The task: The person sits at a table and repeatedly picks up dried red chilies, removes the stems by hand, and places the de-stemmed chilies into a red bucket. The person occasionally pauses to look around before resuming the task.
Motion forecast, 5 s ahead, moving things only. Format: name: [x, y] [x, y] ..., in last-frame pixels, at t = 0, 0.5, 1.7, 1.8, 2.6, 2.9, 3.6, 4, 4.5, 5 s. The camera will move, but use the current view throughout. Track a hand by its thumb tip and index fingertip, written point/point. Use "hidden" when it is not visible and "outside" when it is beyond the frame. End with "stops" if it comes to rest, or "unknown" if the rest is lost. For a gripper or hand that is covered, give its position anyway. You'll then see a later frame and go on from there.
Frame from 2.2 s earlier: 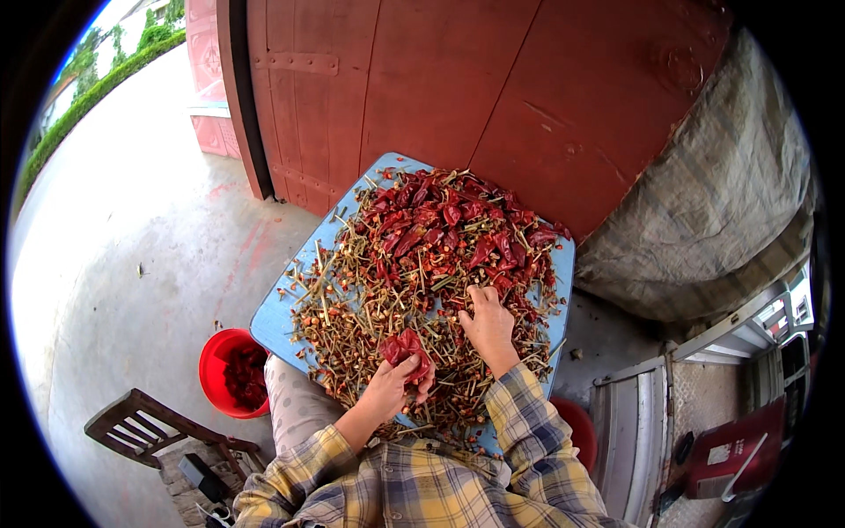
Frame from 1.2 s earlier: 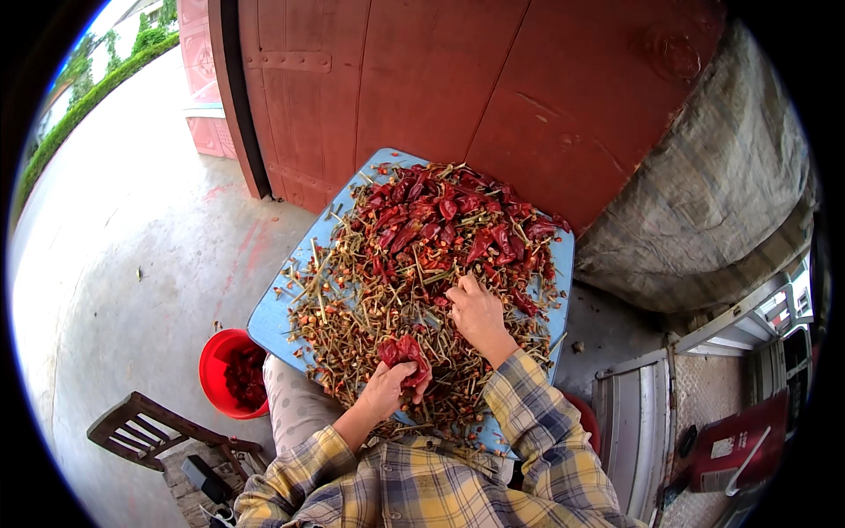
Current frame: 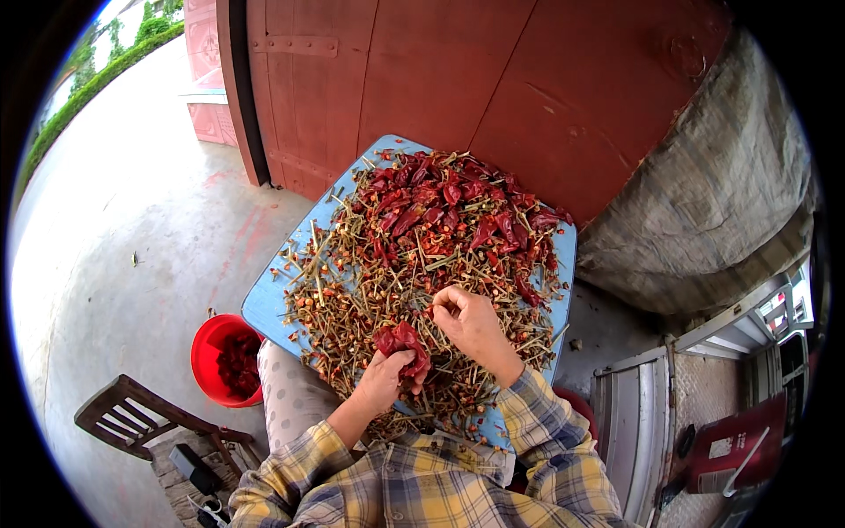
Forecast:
handful of dried red chilies: [403, 347] [394, 357] [407, 368] [408, 368] [411, 367] [409, 365] [409, 364] [406, 369] [348, 362] [216, 351]
left hand: [409, 354]/[420, 357] [404, 369]/[411, 366] [413, 378]/[425, 362] [413, 378]/[425, 363] [414, 379]/[428, 363] [414, 377]/[427, 361] [419, 372]/[427, 370] [413, 373]/[421, 371] [360, 363]/[374, 347] [204, 341]/[210, 334]
right hand: [437, 310]/[441, 311] [418, 358]/[413, 347] [466, 321]/[458, 307] [464, 322]/[456, 307] [456, 316]/[453, 308] [463, 306]/[459, 305] [436, 371]/[430, 351] [434, 384]/[421, 352] [447, 385]/[440, 362] [474, 377]/[472, 352]

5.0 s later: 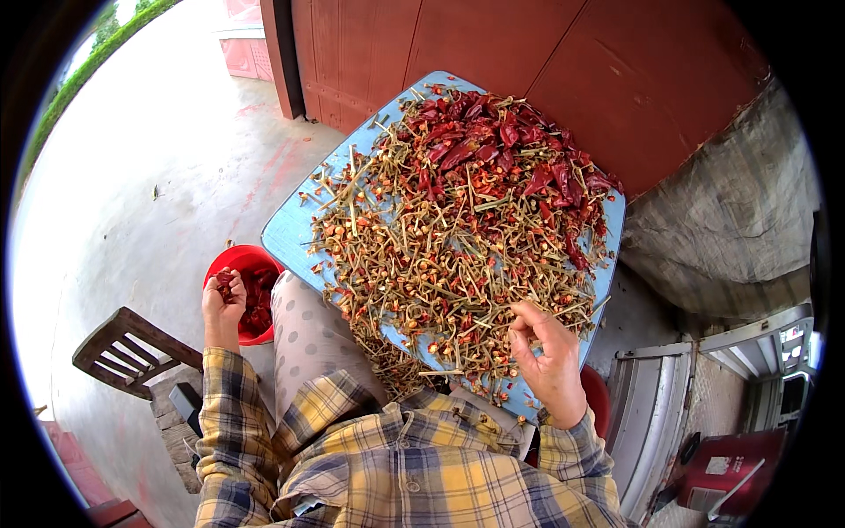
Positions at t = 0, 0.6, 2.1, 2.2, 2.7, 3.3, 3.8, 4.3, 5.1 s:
handful of dried red chilies: [226, 284] [253, 304] stops
left hand: [217, 275]/[224, 268] [212, 285]/[213, 294] [446, 392]/[458, 383] [446, 391]/[458, 384] [445, 400]/[458, 392] [447, 387]/[460, 389] [459, 362]/[463, 376] [457, 353]/[473, 369] [465, 371]/[474, 381]
right hand: [513, 337]/[516, 309] [460, 396]/[455, 379] [497, 348]/[494, 335] [496, 350]/[493, 337] [477, 361]/[479, 350] [494, 350]/[499, 344] [478, 372]/[486, 370] [509, 361]/[508, 352] [459, 286]/[452, 278]

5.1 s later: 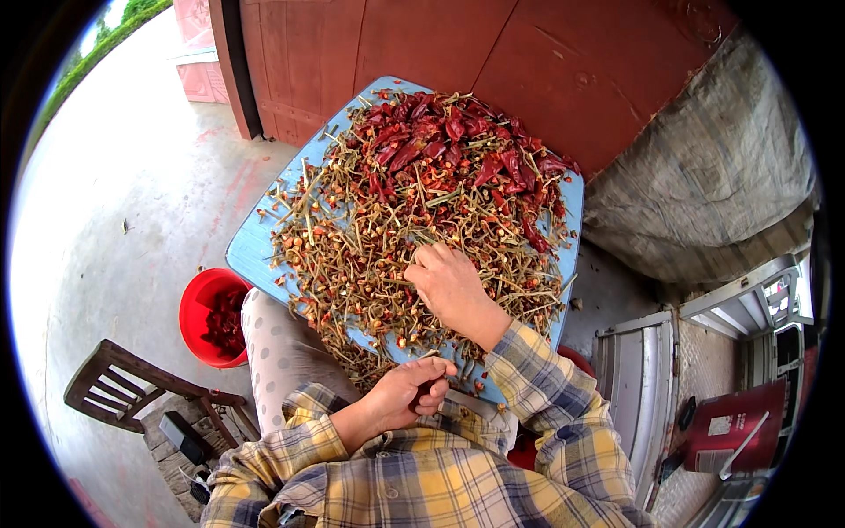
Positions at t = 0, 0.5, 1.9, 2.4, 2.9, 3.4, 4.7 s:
long dried red chili: [535, 236] [535, 236] [535, 236] [535, 236] [535, 236] [535, 236] [468, 291]
left hand: [437, 366]/[448, 374] [441, 380]/[457, 381] [460, 411]/[468, 427] [436, 420]/[436, 434] [415, 415]/[417, 431] [409, 401]/[417, 422] [427, 312]/[437, 324]
right hand: [419, 282]/[412, 275] [496, 345]/[489, 322] [450, 359]/[462, 316] [481, 442]/[486, 437] [429, 431]/[425, 426] [508, 328]/[523, 300] [481, 298]/[476, 294]

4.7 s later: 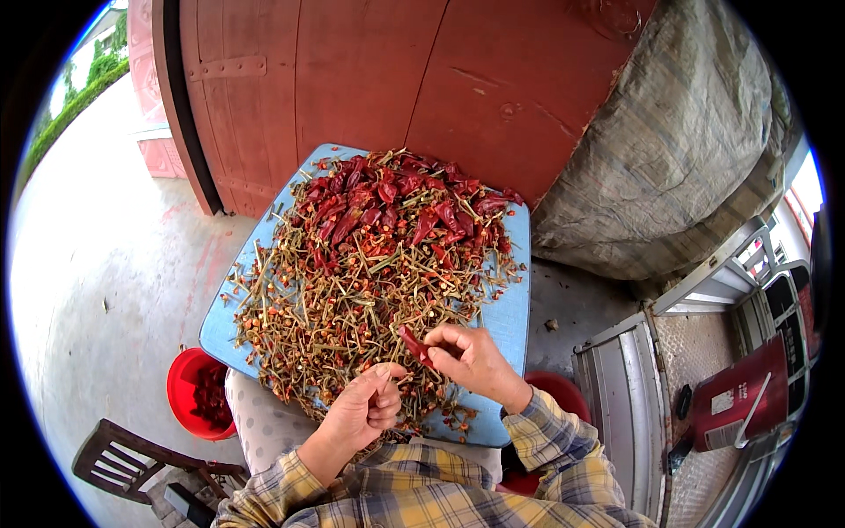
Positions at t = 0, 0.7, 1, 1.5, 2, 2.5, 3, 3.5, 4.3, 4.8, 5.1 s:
long dried red chili: [416, 347] [391, 377] [387, 386] [398, 391] [400, 390] [396, 397] [399, 398] [397, 395] [398, 397] [393, 401] [375, 399]
left hand: [383, 371]/[396, 380] [379, 351]/[382, 376] [388, 358]/[384, 377] [399, 363]/[417, 360] [391, 357]/[406, 363] [399, 368]/[405, 369] [402, 368]/[405, 374] [398, 365]/[410, 364] [398, 361]/[405, 366] [395, 371]/[395, 375] [380, 371]/[378, 372]
right hand: [431, 351]/[427, 347] [477, 281]/[472, 276] [478, 279]/[472, 274] [474, 293]/[474, 290] [415, 366]/[416, 357] [507, 283]/[506, 284] [507, 283]/[509, 285] [452, 321]/[448, 315] [414, 371]/[405, 361] [426, 335]/[423, 320] [433, 314]/[433, 309]

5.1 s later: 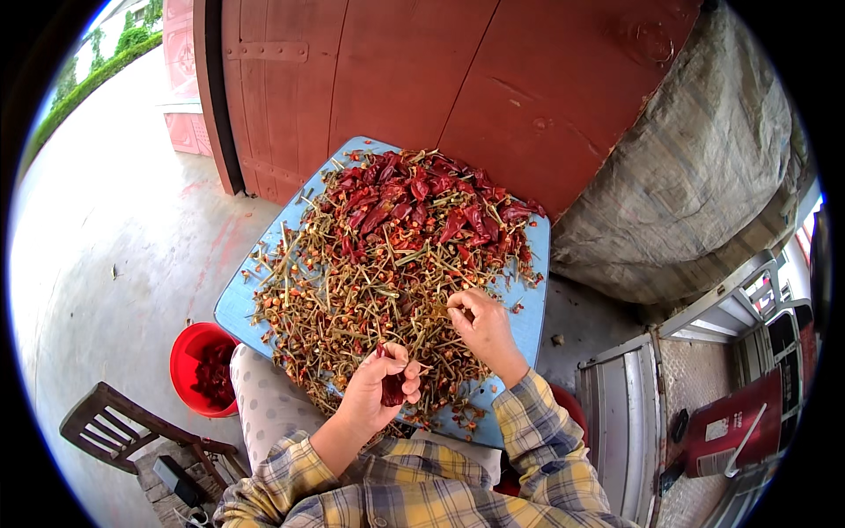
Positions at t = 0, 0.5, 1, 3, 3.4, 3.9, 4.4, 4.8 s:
left hand: [398, 362]/[396, 362] [381, 357]/[381, 363] [386, 372]/[384, 380] [391, 365]/[391, 369] [392, 364]/[392, 370] [389, 355]/[392, 362] stops
right hand: [453, 312]/[454, 307] [569, 267]/[573, 258] [400, 321]/[392, 308] [477, 303]/[472, 301] [448, 272]/[442, 264] [455, 276]/[456, 271] [444, 302]/[439, 293] [453, 291]/[450, 287]

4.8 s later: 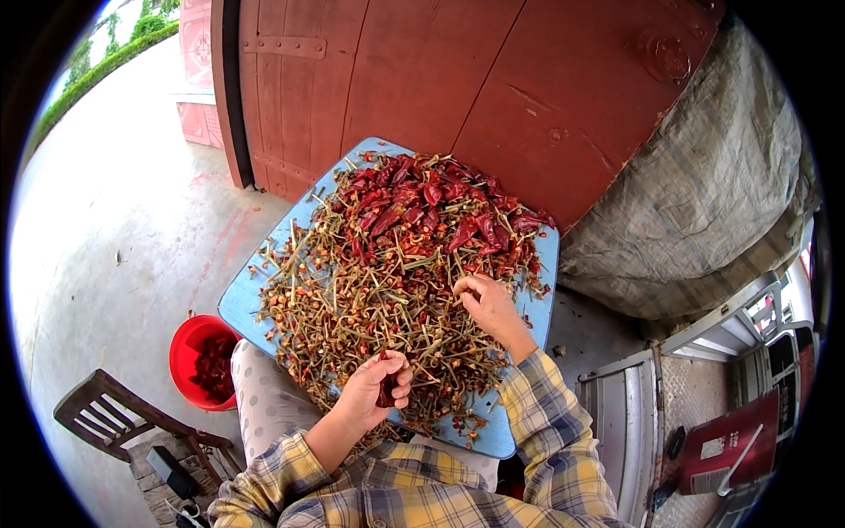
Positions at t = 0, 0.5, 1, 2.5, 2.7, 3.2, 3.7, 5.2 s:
left hand: [395, 361]/[397, 366] [396, 360]/[396, 367] [400, 365]/[402, 368] [396, 355]/[412, 358] [391, 346]/[412, 348] [397, 352]/[403, 355] [397, 359]/[407, 354] [395, 355]/[407, 347]
right hand: [461, 298]/[458, 294] [453, 318]/[437, 314] [439, 320]/[430, 314] [436, 322]/[432, 319] [419, 346]/[414, 342] [434, 326]/[424, 316] [431, 323]/[428, 314] [444, 296]/[442, 298]

